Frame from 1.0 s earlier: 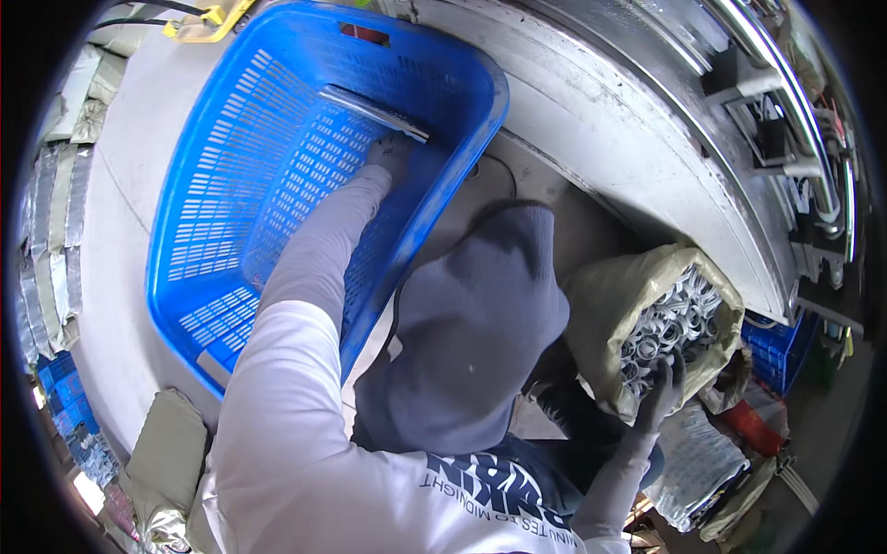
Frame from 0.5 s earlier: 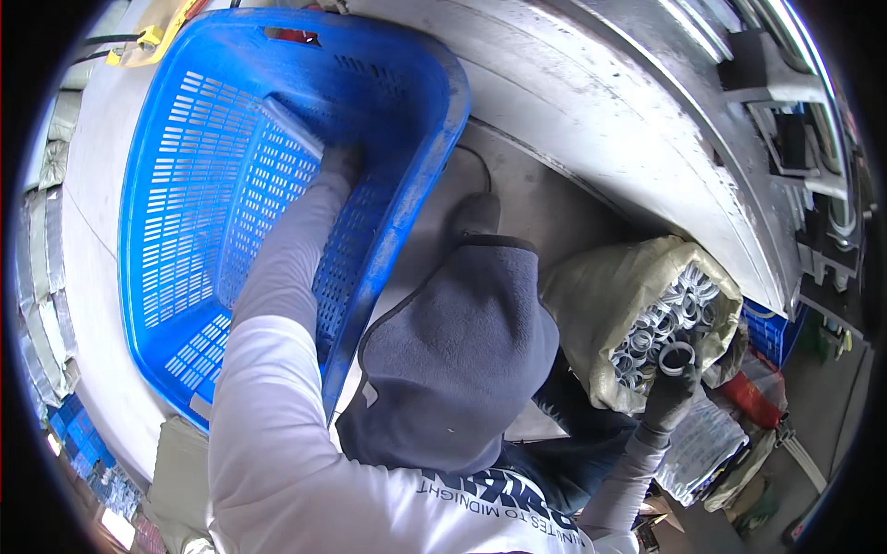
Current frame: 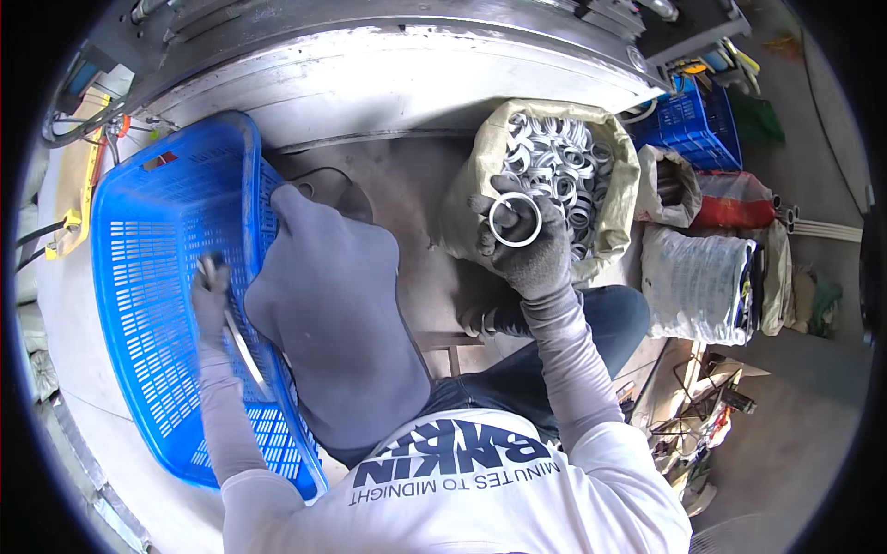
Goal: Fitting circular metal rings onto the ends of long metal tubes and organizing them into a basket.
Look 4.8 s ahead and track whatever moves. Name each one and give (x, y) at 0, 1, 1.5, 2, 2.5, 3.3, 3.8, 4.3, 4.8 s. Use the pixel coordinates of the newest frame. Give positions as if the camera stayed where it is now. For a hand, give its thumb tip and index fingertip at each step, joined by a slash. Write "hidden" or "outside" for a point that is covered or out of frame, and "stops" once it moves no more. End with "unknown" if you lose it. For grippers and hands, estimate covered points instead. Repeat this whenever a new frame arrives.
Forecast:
shiny metal tube: (233, 330) (392, 322) (440, 257) (450, 202) (552, 254) (156, 175) (410, 284) (427, 288) (466, 313)
light grey ring: (514, 219) hidden hidden (500, 204) (593, 232) (276, 282) (231, 380) (236, 375) (256, 385)
light grey ring: hidden hidden hidden hidden hidden hidden (516, 172) (535, 202) (521, 227)
left hand: (217, 279)/(208, 271) (441, 303)/(446, 269) (442, 331)/(456, 299) (343, 176)/(380, 173) (385, 203)/(411, 183) (252, 239)/(248, 149) (393, 288)/(391, 231) (402, 294)/(403, 231) (412, 299)/(416, 242)
right hand: (518, 200)/(491, 183) (514, 258)/(479, 244) (534, 234)/(522, 221) (579, 256)/(604, 209) (613, 243)/(613, 215) (541, 183)/(536, 181) (546, 180)/(530, 171) (577, 219)/(550, 174) (551, 230)/(518, 206)

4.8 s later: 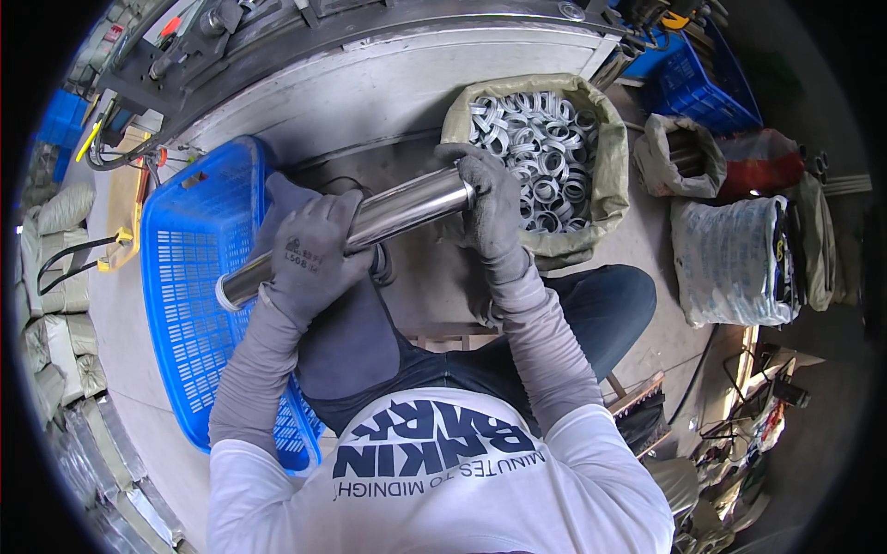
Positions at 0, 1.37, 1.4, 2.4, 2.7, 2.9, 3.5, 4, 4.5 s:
shiny metal tube: (349, 227) outside outside stops
light grey ring: (226, 292) (231, 9) stops
light grey ring: (464, 181) outside outside hidden hidden hidden hidden hidden hidden
grey and yellow cloth: (340, 325) (340, 325) (340, 325) (335, 356) (377, 424) (502, 249) (608, 195) (654, 198) (554, 158)
light grey ring: hidden hidden hidden hidden hidden hidden (327, 204) (338, 177) hidden
left hand: (360, 247)/(356, 196) outside outside (278, 239)/(273, 216) (270, 209)/(251, 162) (276, 173)/(257, 129) (347, 239)/(341, 231) (350, 184)/(346, 179) (482, 188)/(495, 171)
right hand: (468, 170)/(446, 158) (566, 159)/(562, 148) (569, 162)/(566, 151) (380, 356)/(383, 339) (401, 294)/(396, 272) (579, 222)/(589, 179) (572, 194)/(568, 161) (617, 208)/(616, 176) (604, 174)/(605, 149)

